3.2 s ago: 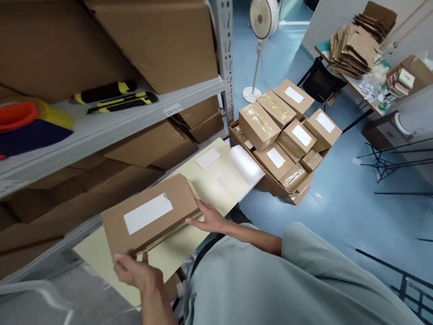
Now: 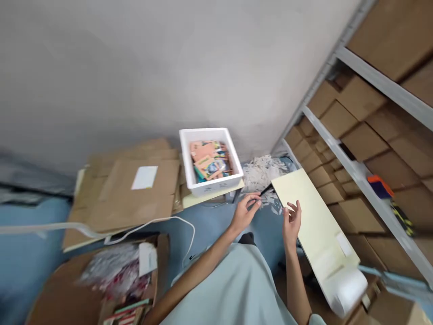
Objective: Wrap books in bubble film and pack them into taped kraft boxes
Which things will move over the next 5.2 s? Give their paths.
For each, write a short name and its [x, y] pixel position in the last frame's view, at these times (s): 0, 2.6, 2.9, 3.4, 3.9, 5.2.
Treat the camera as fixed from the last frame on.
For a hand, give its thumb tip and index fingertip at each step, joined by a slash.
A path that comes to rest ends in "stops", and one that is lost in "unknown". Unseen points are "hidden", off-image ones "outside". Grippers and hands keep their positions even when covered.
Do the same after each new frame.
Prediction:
small teal and white book: hidden [202, 167] [250, 168] [304, 193] [331, 194] [373, 184]
left hand: [260, 202]/[261, 201] [190, 156]/[187, 157] [234, 166]/[232, 162] [294, 198]/[290, 185] [321, 194]/[317, 185] [369, 184]/[360, 180]
right hand: [287, 209]/[297, 200] [219, 168]/[221, 165] [252, 182]/[251, 174] [314, 207]/[310, 198] [337, 208]/[334, 200] [372, 187]/[370, 184]

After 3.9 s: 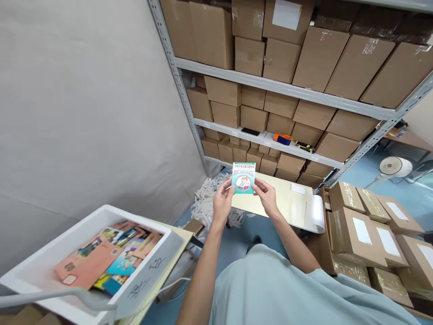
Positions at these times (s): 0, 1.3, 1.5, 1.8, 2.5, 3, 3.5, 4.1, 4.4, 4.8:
small teal and white book: [243, 178] [272, 139] [269, 136] [264, 137] [263, 134] [269, 134] [267, 138] [267, 139] [267, 143] [264, 143]
left hand: [235, 186]/[232, 179] [270, 145]/[266, 146] [268, 145]/[265, 143] [258, 141]/[256, 142] [260, 140]/[260, 143] [262, 139]/[262, 140] [263, 141]/[261, 146] [266, 148]/[265, 150] [260, 145]/[258, 146] [261, 147]/[259, 150]
right hand: [251, 185]/[251, 178] [271, 145]/[271, 144] [262, 143]/[268, 142] [266, 138]/[266, 143] [266, 141]/[270, 141] [272, 136]/[269, 141] [271, 138]/[270, 142] [264, 144]/[266, 148] [268, 143]/[268, 148] [270, 144]/[272, 145]

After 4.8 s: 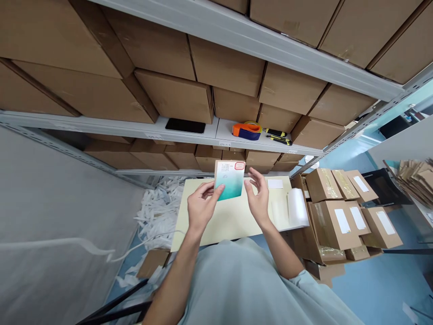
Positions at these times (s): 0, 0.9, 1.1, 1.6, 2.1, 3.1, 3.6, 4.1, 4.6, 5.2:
small teal and white book: [229, 180] [232, 184] [232, 186] [228, 185] [228, 182] [196, 193] stops
white bubble film roll: [297, 208] [297, 208] [297, 208] [297, 208] [297, 208] [297, 208] [297, 208] [299, 201] [297, 200] [287, 201]
left hand: [224, 185]/[221, 184] [222, 185]/[222, 178] [217, 187]/[217, 181] [214, 190]/[210, 181] [215, 183]/[214, 180] [187, 200]/[187, 195] [231, 212]/[232, 210] [284, 214]/[286, 209] [281, 215]/[280, 207] [264, 209]/[264, 211]
right hand: [243, 180]/[245, 171] [237, 185]/[233, 178] [236, 189]/[234, 180] [240, 187]/[243, 167] [233, 185]/[232, 193] [195, 196]/[196, 191] [243, 207]/[243, 205] [292, 205]/[294, 200] [292, 207]/[295, 198] [285, 208]/[294, 196]

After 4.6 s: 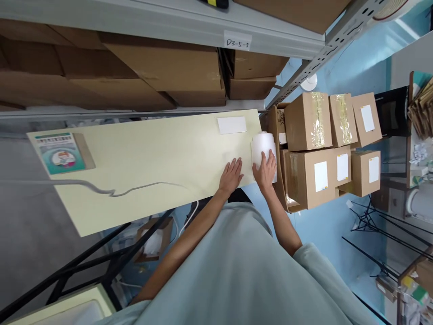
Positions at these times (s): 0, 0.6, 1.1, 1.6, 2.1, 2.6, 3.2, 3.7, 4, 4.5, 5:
small teal and white book: [63, 153] [63, 153] [63, 153] [63, 153] [63, 153] [63, 153] [63, 153] [63, 153] [58, 156] [59, 155] [133, 191]
white bubble film roll: [264, 155] [248, 158] [247, 162] [248, 164] [238, 162] [265, 154] [239, 163] [248, 167] stops
left hand: [242, 174]/[242, 161] [214, 169]/[218, 170] [181, 182]/[173, 170] [202, 172]/[206, 171] [183, 179]/[180, 171] [202, 175]/[190, 163] [181, 191]/[179, 175] [186, 184]/[184, 169] [58, 169]/[38, 160] [45, 162]/[48, 168] [129, 199]/[133, 199]
right hand: [256, 164]/[263, 152] [245, 168]/[260, 149] [235, 169]/[251, 151] [242, 169]/[258, 149] [243, 164]/[255, 148] [261, 164]/[265, 147] [235, 171]/[252, 154] [231, 163]/[250, 149] [102, 172]/[101, 160] [64, 161]/[72, 152] [138, 195]/[150, 190]

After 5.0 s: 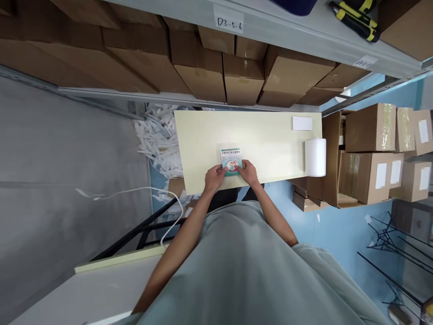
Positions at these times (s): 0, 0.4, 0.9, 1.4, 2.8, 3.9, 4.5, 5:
small teal and white book: [231, 162] [232, 162] [246, 157] [260, 153] [282, 159] [260, 158] stops
yellow and black utility knife: [356, 21] [356, 21] hidden hidden [337, 24] [272, 149] [272, 154] [273, 178]
left hand: [229, 167]/[227, 168] [220, 165]/[217, 164] [243, 164]/[244, 166] [259, 164]/[262, 157] [324, 73]/[329, 65] [264, 145]/[261, 142] [263, 141]/[260, 142] [263, 140]/[259, 142]
right hand: [235, 164]/[239, 164] [237, 167]/[237, 163] [244, 164]/[243, 162] [264, 165]/[265, 159] [351, 46]/[353, 29] [274, 154]/[275, 144] [275, 164]/[272, 151] [276, 189]/[272, 175]

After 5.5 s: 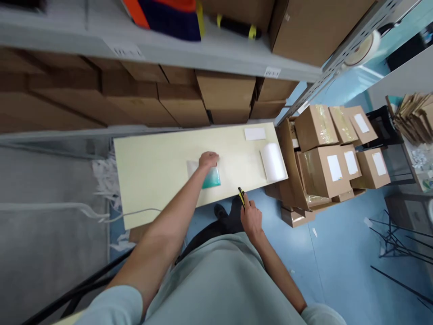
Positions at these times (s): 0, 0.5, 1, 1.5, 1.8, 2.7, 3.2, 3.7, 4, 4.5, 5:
small teal and white book: [210, 173] [206, 172] [206, 172] [206, 172] [206, 172] [202, 173] [205, 174] [206, 173] [200, 165] [164, 156] [102, 174]
yellow and black utility knife: [242, 198] [254, 117] [235, 39] [242, 41] stops
clear bubble film sheet: [199, 174] [196, 174] [196, 174] [196, 174] [193, 179] [197, 175] [205, 174] [206, 175] [202, 167] [168, 158] [108, 176]
left hand: [219, 156]/[220, 156] [236, 112]/[241, 112] [230, 59]/[237, 61] [163, 176]/[146, 178] [176, 182]/[169, 184] [202, 174]/[199, 178] [200, 176]/[198, 172] [206, 171]/[199, 175] [195, 164]/[193, 166] [166, 159]/[164, 157] [99, 166]/[127, 172]
right hand: [244, 207]/[244, 194] [255, 126]/[258, 117] [245, 47]/[239, 44] [229, 137]/[225, 136] [216, 173]/[215, 171] [211, 172]/[207, 170] [217, 173]/[217, 176] [216, 171]/[217, 173] [213, 162]/[218, 157] [170, 153]/[180, 159] [112, 181]/[113, 185]

